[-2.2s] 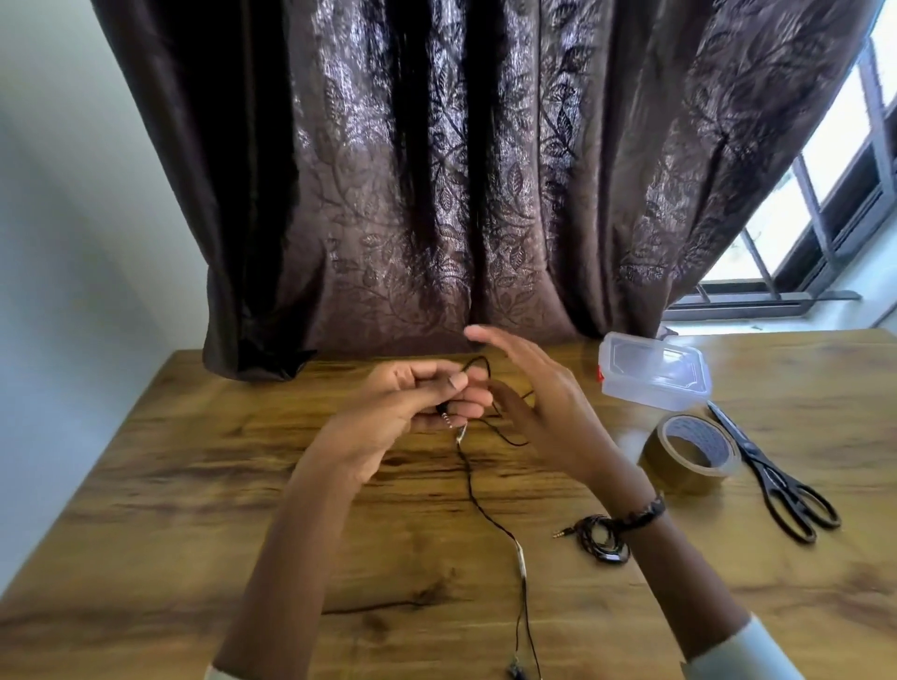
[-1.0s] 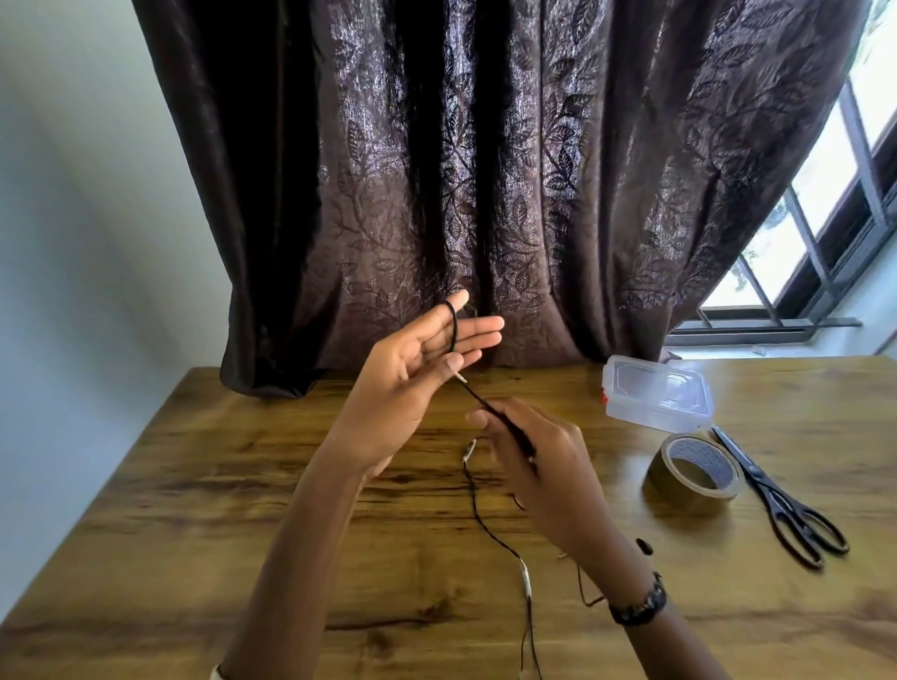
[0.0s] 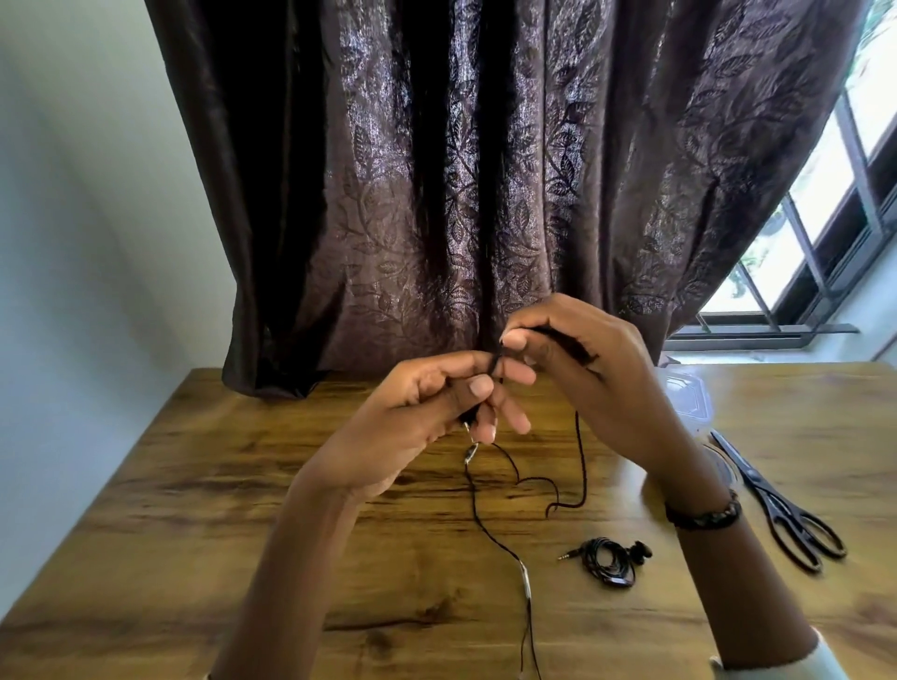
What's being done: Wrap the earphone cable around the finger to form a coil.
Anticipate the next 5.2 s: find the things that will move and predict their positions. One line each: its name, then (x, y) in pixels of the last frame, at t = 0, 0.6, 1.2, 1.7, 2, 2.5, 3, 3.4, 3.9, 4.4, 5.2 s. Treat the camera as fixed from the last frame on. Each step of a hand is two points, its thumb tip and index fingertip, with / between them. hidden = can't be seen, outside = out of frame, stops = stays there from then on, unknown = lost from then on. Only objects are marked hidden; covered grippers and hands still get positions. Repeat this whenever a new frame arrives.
black earphones with silver earbuds: (476, 421) (492, 380) (485, 378) (504, 414) (511, 400) (508, 386) (504, 381) (492, 376) (475, 380) (470, 364) (498, 413)
left hand: (488, 379)/(529, 371) (498, 386)/(520, 332) (487, 387)/(502, 331) (501, 421)/(532, 388) (510, 414)/(549, 405) (509, 393)/(550, 379) (510, 389)/(537, 347) (499, 392)/(522, 349) (473, 378)/(495, 338) (479, 381)/(484, 323) (495, 432)/(530, 402)
right hand: (516, 332)/(503, 335) (500, 396)/(486, 421) (494, 431)/(488, 446) (511, 399)/(504, 416) (521, 362)/(521, 383) (527, 345)/(518, 369) (507, 381)/(495, 390) (504, 391)/(492, 398) (505, 387)/(491, 401) (488, 429)/(485, 448) (502, 376)/(508, 395)

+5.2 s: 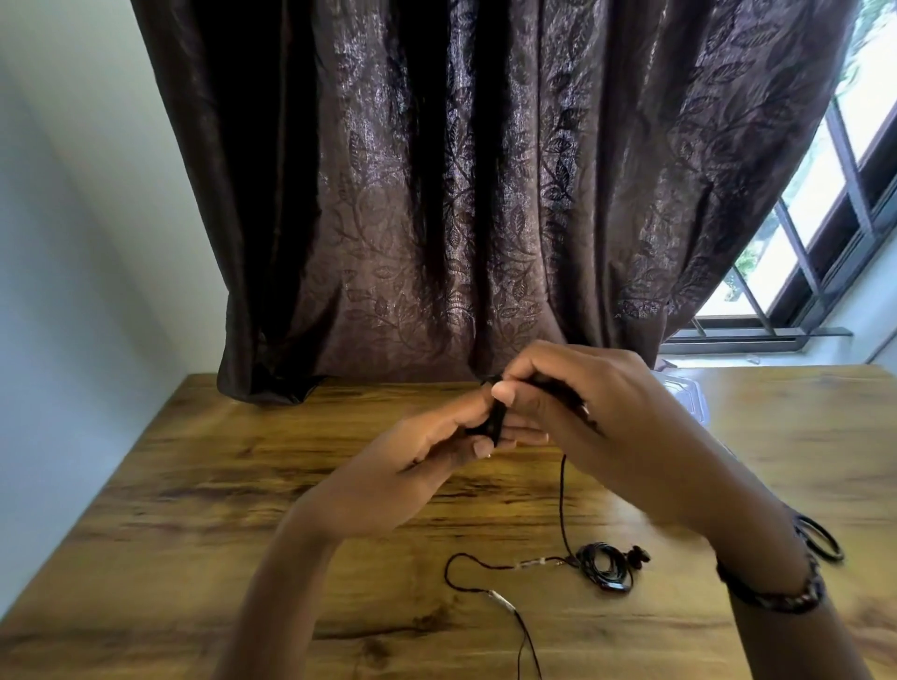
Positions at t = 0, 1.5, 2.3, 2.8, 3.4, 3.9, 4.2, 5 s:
black earphones with silver earbuds: (493, 418) (470, 383) (496, 412) (475, 389) (461, 376) (488, 407) (496, 399) (457, 368)
left hand: (491, 436)/(525, 406) (470, 408)/(483, 343) (500, 416)/(524, 424) (480, 399)/(523, 370) (468, 402)/(480, 334) (492, 433)/(532, 378) (492, 408)/(527, 426) (467, 386)/(494, 333)
right hand: (497, 381)/(504, 400) (483, 439)/(482, 462) (502, 382)/(509, 389) (505, 382)/(489, 398) (478, 454)/(483, 474) (495, 401)/(494, 420) (504, 374)/(509, 400) (473, 426)/(456, 452)

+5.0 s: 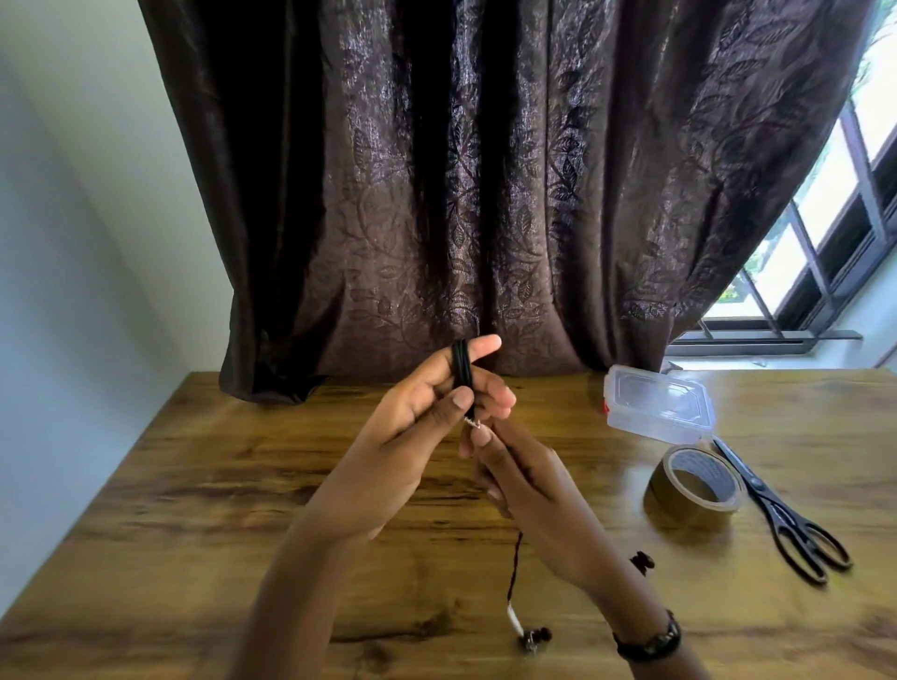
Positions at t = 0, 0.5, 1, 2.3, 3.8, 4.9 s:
black earphones with silver earbuds: (462, 373) (463, 390) (460, 384) (486, 393) (492, 424) (477, 404)
left hand: (473, 393)/(501, 338) (461, 422)/(490, 348) (473, 414)/(491, 349) (479, 391)/(509, 427) (508, 434)/(536, 438) (475, 393)/(498, 380)
right hand: (478, 432)/(461, 459) (478, 460)/(483, 494) (476, 461)/(489, 497) (516, 365)/(511, 392) (509, 397)/(512, 416) (495, 448)/(478, 459)

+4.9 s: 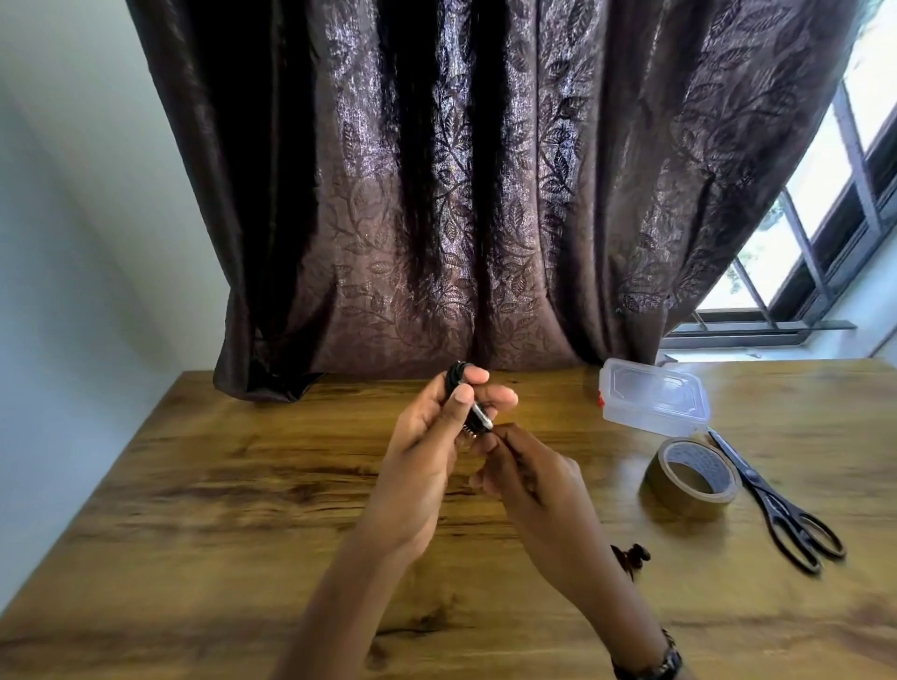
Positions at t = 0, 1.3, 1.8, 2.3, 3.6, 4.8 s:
black earphones with silver earbuds: (469, 401) (496, 410) (494, 415) (499, 450) (496, 389) (484, 415)
left hand: (467, 390)/(490, 376) (488, 404)/(512, 419) (488, 407)/(507, 429) (502, 433)/(527, 449) (474, 372)/(483, 340) (475, 383)/(498, 383)
right hand: (488, 444)/(471, 456) (490, 417)/(479, 416) (491, 411)/(472, 399) (498, 409)/(487, 395) (533, 365)/(504, 343) (493, 423)/(478, 410)

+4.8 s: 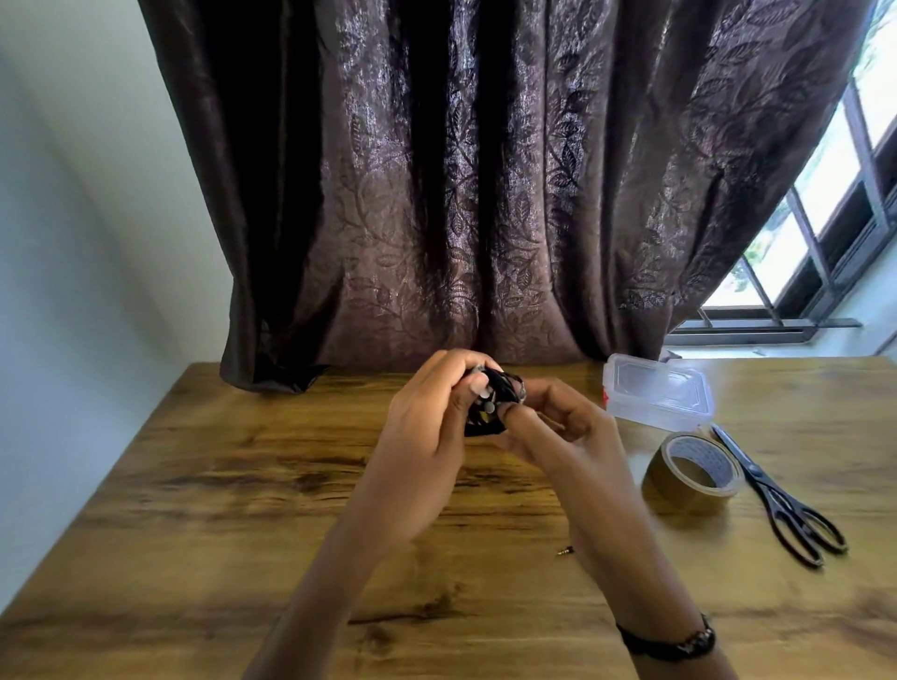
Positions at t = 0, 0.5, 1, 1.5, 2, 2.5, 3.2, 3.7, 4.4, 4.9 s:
black earphones with silver earbuds: (491, 401) (493, 413) (486, 410) (480, 435) (479, 450) (492, 466) (493, 486) (498, 527) (487, 537) (480, 536)
left hand: (482, 370)/(505, 370) (484, 375)/(516, 381) (473, 385)/(497, 381) (471, 400)/(499, 399) (488, 420)/(505, 422) (496, 427)/(509, 441) (490, 458)/(502, 462) (488, 525)/(485, 511) (475, 525)/(474, 516) (531, 532)/(539, 525)
right hand: (499, 409)/(485, 396) (520, 406)/(490, 397) (502, 407)/(500, 378) (493, 420)/(489, 389) (494, 448)/(482, 387) (501, 455)/(495, 430) (506, 482)/(501, 457) (508, 522)/(504, 509) (508, 537)/(501, 511) (627, 525)/(619, 511)

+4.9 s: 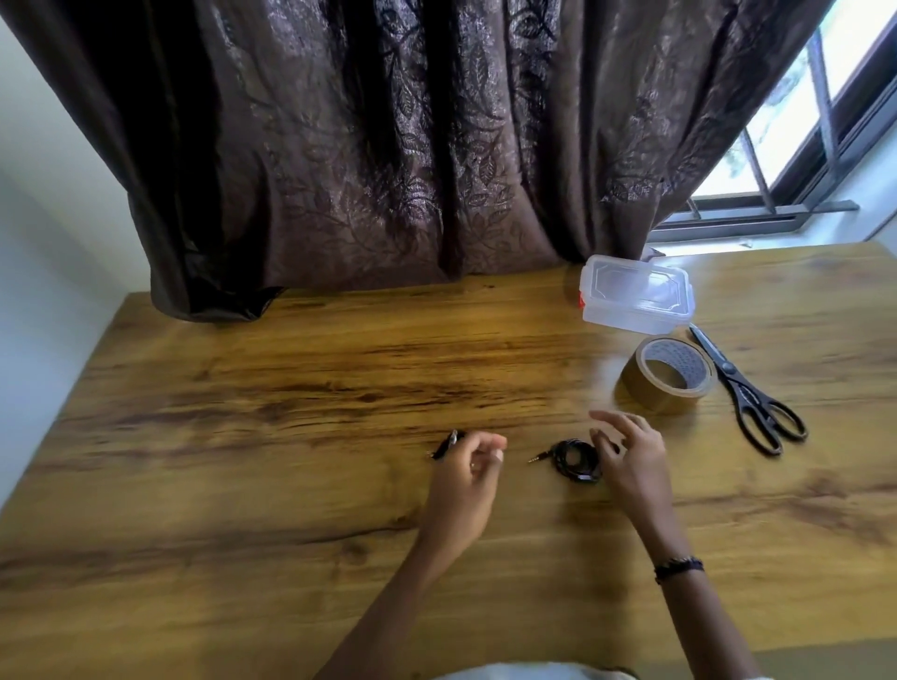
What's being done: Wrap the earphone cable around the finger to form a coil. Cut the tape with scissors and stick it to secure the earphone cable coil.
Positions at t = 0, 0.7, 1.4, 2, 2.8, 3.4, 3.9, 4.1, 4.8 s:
coiled black earphones: (576, 460) (552, 449) (627, 418) (627, 418) (627, 418) hidden hidden hidden hidden
brown tape roll: (667, 374) (667, 374) (670, 364) (671, 376) (612, 450) (631, 466) (630, 453) (623, 444) (622, 452)
left hand: (497, 447)/(506, 439) (542, 466)/(522, 436) (587, 409)/(587, 391) (610, 388)/(615, 378) (592, 393)/(593, 383) (615, 416)/(618, 418) (634, 418)/(644, 413) (608, 395)/(615, 389) (611, 420)/(614, 418)
right hand: (595, 431)/(589, 418) (560, 451)/(550, 433) (651, 378)/(664, 364) (662, 414)/(664, 392) (623, 500)/(623, 481) (677, 463)/(664, 445) (620, 457)/(621, 420) (612, 466)/(626, 421) (604, 477)/(618, 425)

